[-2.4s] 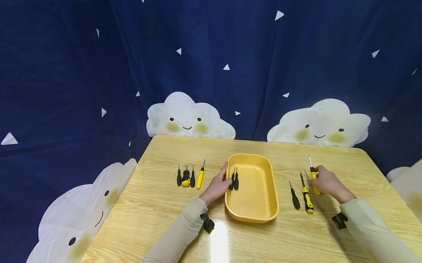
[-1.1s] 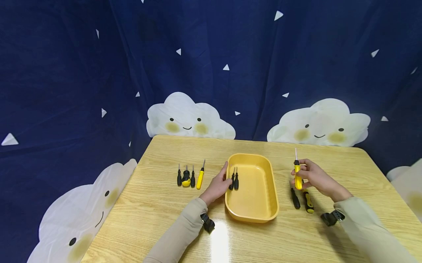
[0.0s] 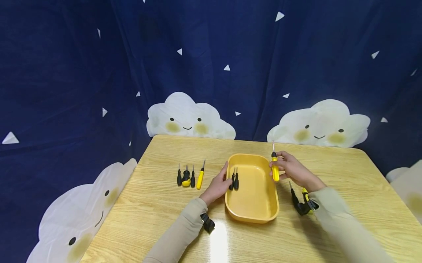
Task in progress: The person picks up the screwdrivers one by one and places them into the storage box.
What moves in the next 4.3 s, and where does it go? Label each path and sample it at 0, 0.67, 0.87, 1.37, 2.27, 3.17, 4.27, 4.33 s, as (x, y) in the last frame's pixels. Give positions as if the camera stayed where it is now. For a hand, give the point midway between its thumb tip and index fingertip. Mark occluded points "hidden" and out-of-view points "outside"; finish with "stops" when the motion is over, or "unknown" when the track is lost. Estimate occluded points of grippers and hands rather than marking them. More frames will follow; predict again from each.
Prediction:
yellow-handled screwdriver: (275, 162) (263, 159) (259, 158) (254, 161) (248, 171) (248, 180) (241, 182) (241, 182)
right hand: (274, 159) (262, 156) (260, 156) (254, 159) (249, 170) (247, 180) (247, 177) (247, 176)

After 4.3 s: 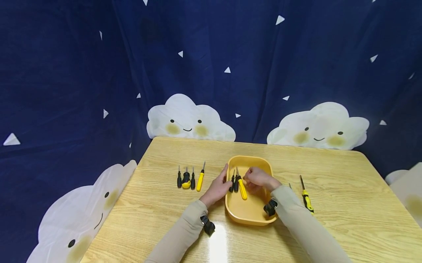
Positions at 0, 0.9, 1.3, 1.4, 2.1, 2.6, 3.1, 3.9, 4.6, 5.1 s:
right hand: (247, 178) (263, 163) (277, 163) (282, 163) (299, 167) (308, 175) (308, 183) (308, 195) stops

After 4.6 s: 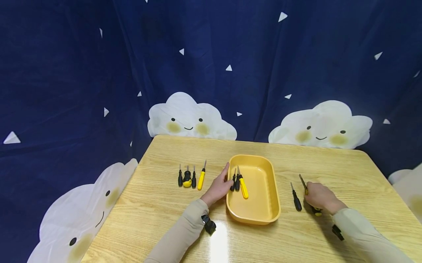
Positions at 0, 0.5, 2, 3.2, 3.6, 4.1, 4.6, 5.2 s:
long black and yellow screwdriver: (308, 194) (309, 193) (300, 180) (278, 168) (268, 164) (259, 164) (255, 163) (252, 169)
right hand: (310, 195) (309, 193) (298, 173) (278, 161) (269, 159) (260, 159) (257, 157) (254, 163)

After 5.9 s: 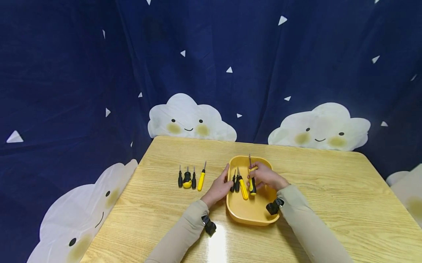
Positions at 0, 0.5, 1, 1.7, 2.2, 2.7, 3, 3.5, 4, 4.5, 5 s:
long black and yellow screwdriver: (252, 176) (251, 180) (252, 184) (249, 185) stops
right hand: (251, 171) (251, 177) (252, 181) (250, 182) (250, 179) (253, 171) (260, 168) (276, 168) (290, 174) (295, 180) (298, 187)

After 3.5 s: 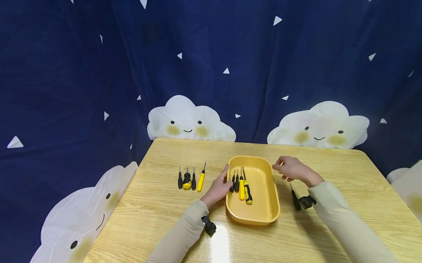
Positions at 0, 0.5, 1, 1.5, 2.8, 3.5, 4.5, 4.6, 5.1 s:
small black screwdriver: (295, 198) (295, 198) (295, 198) (295, 198) (293, 193) (295, 192) (297, 192) (298, 191) (297, 187)
right hand: (275, 168) (289, 173) (294, 179) (297, 186) (297, 196) (297, 195) (296, 189) (296, 188) (295, 184)

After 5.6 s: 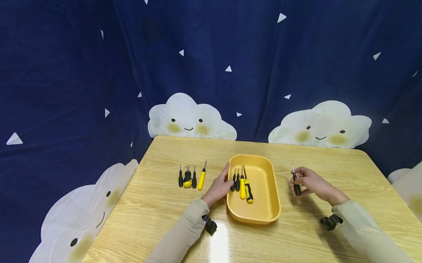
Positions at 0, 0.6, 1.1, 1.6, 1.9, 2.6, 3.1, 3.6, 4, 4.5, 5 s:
small black screwdriver: (295, 182) (290, 176) (282, 170) (273, 165) (268, 163) (259, 163) (254, 166) (253, 170) (253, 173) (253, 177) (253, 180)
right hand: (293, 176) (289, 169) (282, 163) (273, 159) (267, 157) (259, 157) (254, 161) (253, 165) (253, 169) (254, 172) (253, 175)

